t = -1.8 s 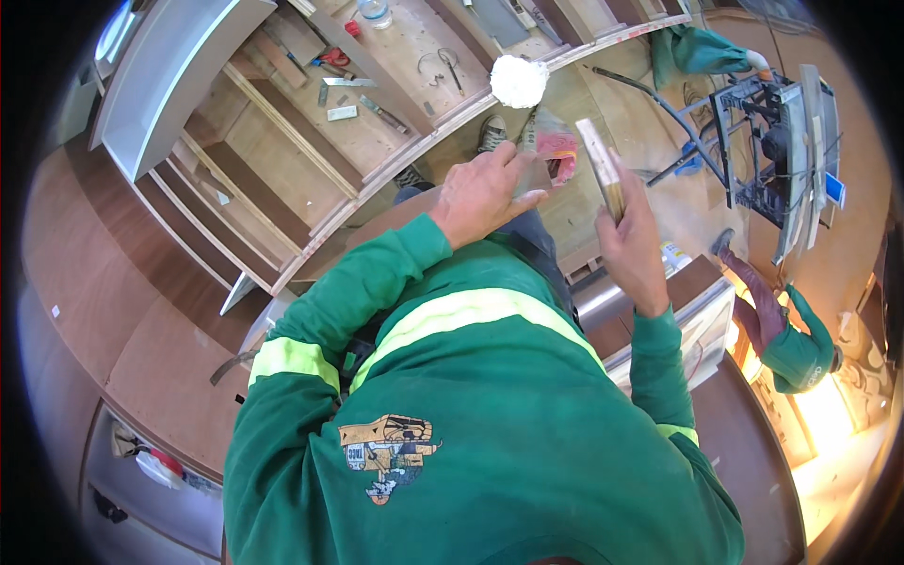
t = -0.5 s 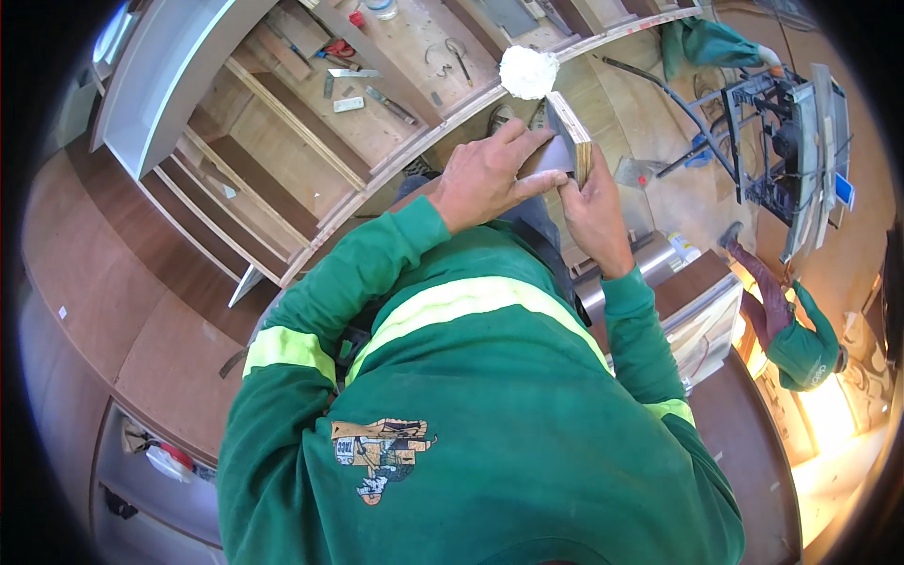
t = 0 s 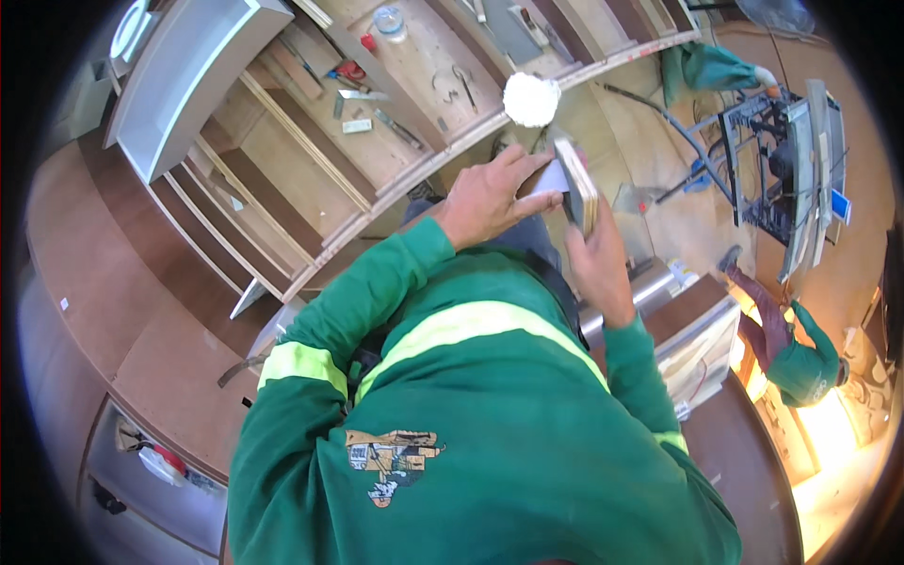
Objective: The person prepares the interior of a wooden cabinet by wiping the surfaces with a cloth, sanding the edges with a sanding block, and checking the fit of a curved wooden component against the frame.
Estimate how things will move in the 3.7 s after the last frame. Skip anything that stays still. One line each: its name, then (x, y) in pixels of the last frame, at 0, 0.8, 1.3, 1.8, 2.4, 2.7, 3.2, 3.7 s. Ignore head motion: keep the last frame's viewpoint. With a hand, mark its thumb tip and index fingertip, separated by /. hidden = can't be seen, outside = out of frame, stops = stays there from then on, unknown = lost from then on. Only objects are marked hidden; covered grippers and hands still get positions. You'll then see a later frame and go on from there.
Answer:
gray sanding block: (576, 184) (575, 209) (566, 173) (559, 158) (451, 42) (426, 58) stops
brown laminate edging strip: (547, 179) (545, 194) (547, 189) (536, 181) (475, 201) (405, 286) (384, 274) (337, 235)
left hand: (557, 203)/(549, 160) (555, 212)/(544, 172) (553, 205)/(543, 167) (546, 200)/(529, 164) (505, 213)/(444, 171) (486, 236)/(438, 182) (499, 274)/(488, 190) (258, 261)/(252, 255)
right hand: (577, 233)/(584, 177) (570, 240)/(577, 190) (563, 220)/(565, 172) (557, 189)/(560, 156) (468, 45)/(467, 44) (457, 179)/(453, 173) (493, 264)/(485, 252) (416, 283)/(425, 240)

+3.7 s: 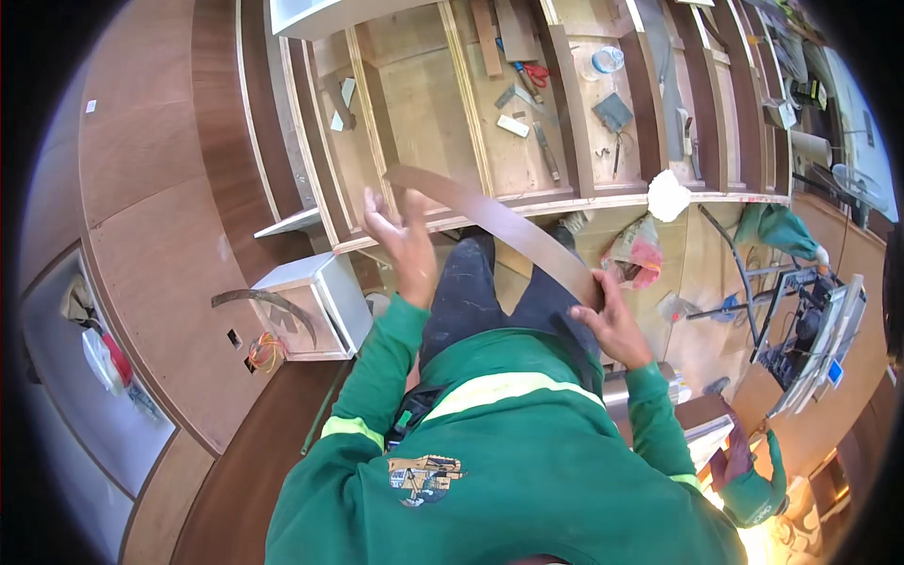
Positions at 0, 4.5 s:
brown laminate edging strip: (501, 223) (483, 152)
left hand: (419, 198)/(386, 186) (483, 78)/(460, 66)
right hand: (573, 313)/(587, 276) (494, 213)/(502, 204)

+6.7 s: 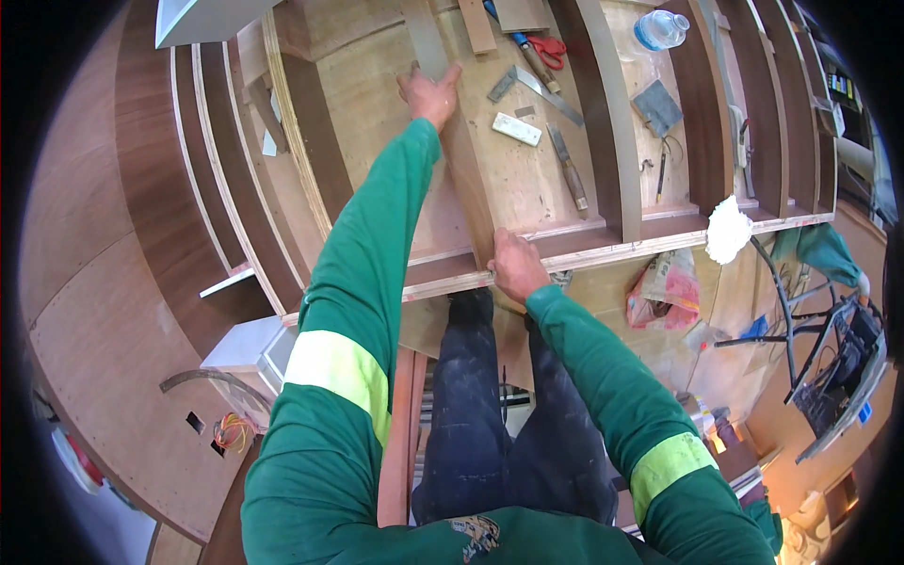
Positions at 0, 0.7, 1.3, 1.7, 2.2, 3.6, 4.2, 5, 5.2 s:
brown laminate edging strip: (459, 141) (475, 145) (463, 166) (483, 175) (468, 129) (476, 148) (486, 174) (494, 246) (494, 246)
left hand: (457, 64)/(420, 69) (477, 62)/(429, 55) (405, 13)/(384, 25) (437, 279)/(423, 259) (474, 378)/(458, 353) (448, 363)/(439, 337) (470, 379)/(462, 353) (520, 379)/(501, 361) (516, 359)/(495, 343)
right hand: (493, 261)/(502, 246) (511, 263)/(515, 250) (495, 264)/(502, 250) (522, 226)/(526, 231) (472, 206)/(516, 175) (427, 1)/outside (475, 203)/(519, 165) (500, 178)/(509, 133) (501, 135)/(522, 122)

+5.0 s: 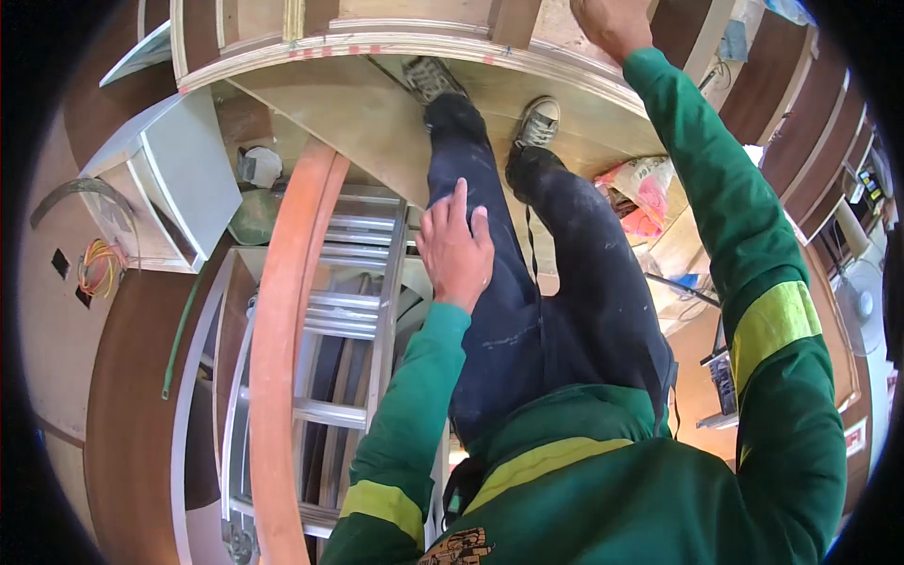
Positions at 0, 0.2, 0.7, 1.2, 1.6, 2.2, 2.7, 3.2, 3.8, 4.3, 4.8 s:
brown laminate edging strip: (516, 20) (516, 20) (516, 20) (516, 20) outside outside hidden outside outside outside hidden
curved brown laminate strip: (92, 185) (92, 185) (92, 185) (92, 185) (92, 185) (92, 185) (92, 185) (92, 185) (92, 185) (92, 185) (124, 156)
left hand: (481, 209)/(461, 179) (492, 177)/(466, 149) (533, 16)/(501, 10) (520, 17)/outside outside outside outside (550, 10)/outside (555, 2)/outside outside/(253, 10) (174, 195)/(171, 218)
right hand: outside outside outside outside outside/(597, 6) outside outside unknown

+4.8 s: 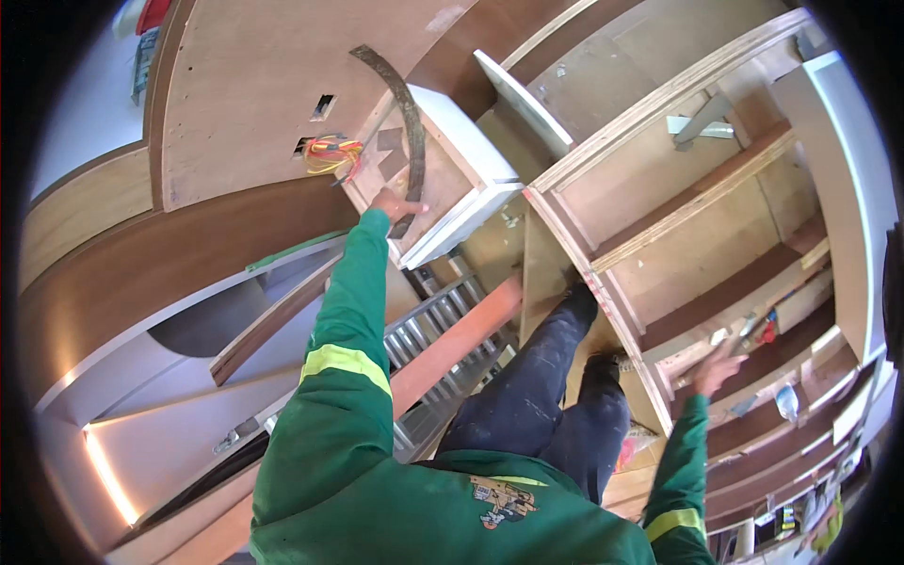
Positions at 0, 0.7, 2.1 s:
curved brown laminate strip: (412, 120) (392, 143) (743, 468)
left hand: (420, 207)/(386, 198) (417, 204)/(391, 197) (654, 501)/(734, 423)
right hand: (720, 350)/(734, 339) (657, 375)/(679, 376) (685, 550)/(728, 544)

